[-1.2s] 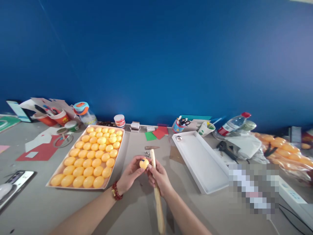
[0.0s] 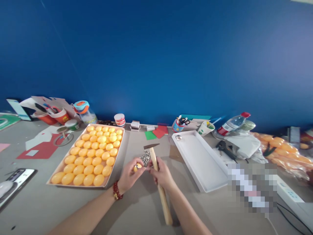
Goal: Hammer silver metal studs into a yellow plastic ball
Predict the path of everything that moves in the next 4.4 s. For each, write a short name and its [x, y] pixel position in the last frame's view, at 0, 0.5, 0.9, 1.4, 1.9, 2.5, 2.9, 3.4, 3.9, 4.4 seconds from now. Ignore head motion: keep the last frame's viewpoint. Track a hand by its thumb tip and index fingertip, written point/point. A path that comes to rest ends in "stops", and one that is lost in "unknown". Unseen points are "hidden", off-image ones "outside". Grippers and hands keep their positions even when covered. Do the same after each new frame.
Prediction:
yellow plastic ball: [138, 168] [140, 171] [140, 171] [141, 167] [142, 166] stops
left hand: [144, 167]/[144, 166] [146, 167]/[145, 174] [145, 166]/[144, 172] [142, 169]/[147, 165] [144, 168]/[148, 164] [144, 172]/[151, 163] [144, 172]/[150, 163] [144, 171]/[147, 161] [144, 170]/[147, 163] [143, 170]/[146, 164]

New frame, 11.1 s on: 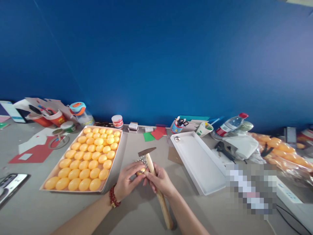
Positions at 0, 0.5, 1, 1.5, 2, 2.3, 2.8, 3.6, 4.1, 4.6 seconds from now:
yellow plastic ball: [141, 171] [141, 170] [137, 164] [135, 160] [134, 158] [133, 158] [134, 157] [133, 158] stops
hammer with wooden handle: [157, 186] [157, 187] [162, 181] stops
left hand: [142, 175]/[145, 167] [142, 175]/[145, 166] [140, 166]/[141, 157] [137, 162]/[137, 154] [135, 160]/[135, 154] [135, 159]/[135, 153] [136, 159]/[136, 151] [136, 160]/[133, 153] stops
right hand: [145, 170]/[146, 172] [145, 170]/[146, 172] [151, 168]/[150, 169] stops

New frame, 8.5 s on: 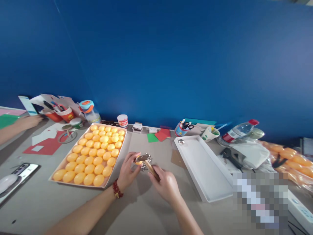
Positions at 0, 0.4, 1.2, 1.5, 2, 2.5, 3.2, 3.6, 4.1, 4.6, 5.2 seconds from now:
yellow plastic ball: [139, 162] [139, 162] [138, 160] [138, 160] [138, 160] [144, 168] stops
left hand: [141, 163]/[141, 153] [140, 163]/[141, 153] [141, 161]/[140, 153] [141, 161]/[140, 153] [140, 162]/[140, 153] [143, 165]/[147, 163] [143, 168]/[148, 162] [144, 170]/[146, 160] [145, 170]/[147, 163] [144, 168]/[148, 161] [143, 169]/[147, 159]
right hand: [152, 173]/[151, 169] [151, 173]/[150, 169] [153, 171]/[152, 168] [153, 172]/[152, 169] [153, 171]/[152, 168] [151, 173]/[154, 170] [146, 175]/[149, 166] [147, 174]/[149, 163] [147, 174]/[149, 165] stops

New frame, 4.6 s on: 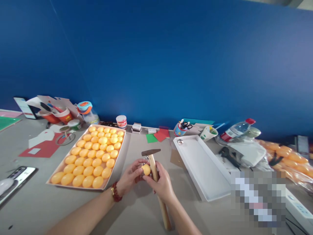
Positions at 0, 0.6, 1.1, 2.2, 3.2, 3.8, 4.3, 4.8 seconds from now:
left hand: [143, 169]/[147, 162] [142, 169]/[146, 160] [144, 170]/[145, 157] [146, 175]/[148, 164] [145, 175]/[146, 163] [143, 173]/[147, 163] [142, 177]/[148, 169] [144, 177]/[148, 166]
right hand: [146, 176]/[148, 166] [146, 176]/[149, 166] [147, 171]/[149, 162] [150, 166]/[150, 164] stops

